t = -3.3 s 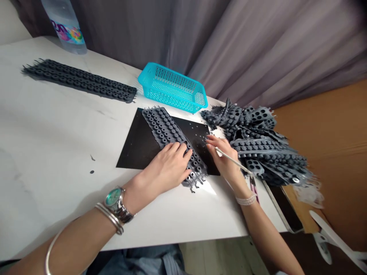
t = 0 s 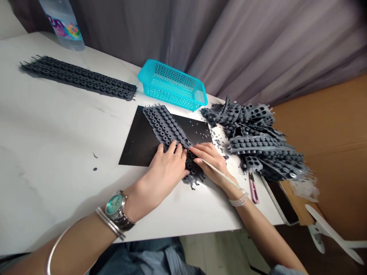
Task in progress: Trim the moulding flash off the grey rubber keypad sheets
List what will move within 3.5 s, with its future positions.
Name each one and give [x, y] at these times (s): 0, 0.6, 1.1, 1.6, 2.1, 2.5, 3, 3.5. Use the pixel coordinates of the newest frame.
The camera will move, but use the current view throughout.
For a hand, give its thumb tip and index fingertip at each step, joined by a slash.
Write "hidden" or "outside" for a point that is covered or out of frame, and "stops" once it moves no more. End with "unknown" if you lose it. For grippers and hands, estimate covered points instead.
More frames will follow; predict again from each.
white pen-shaped trimming tool: [220, 173] [213, 180] [205, 180] [206, 178] [213, 181] [206, 181] [204, 181] [211, 177]
right hand: [195, 159]/[188, 149] [193, 160]/[186, 155] [191, 160]/[184, 155] [196, 155]/[189, 151] [191, 159]/[189, 158] [191, 159]/[186, 157] [191, 158]/[185, 155] [191, 157]/[187, 153]

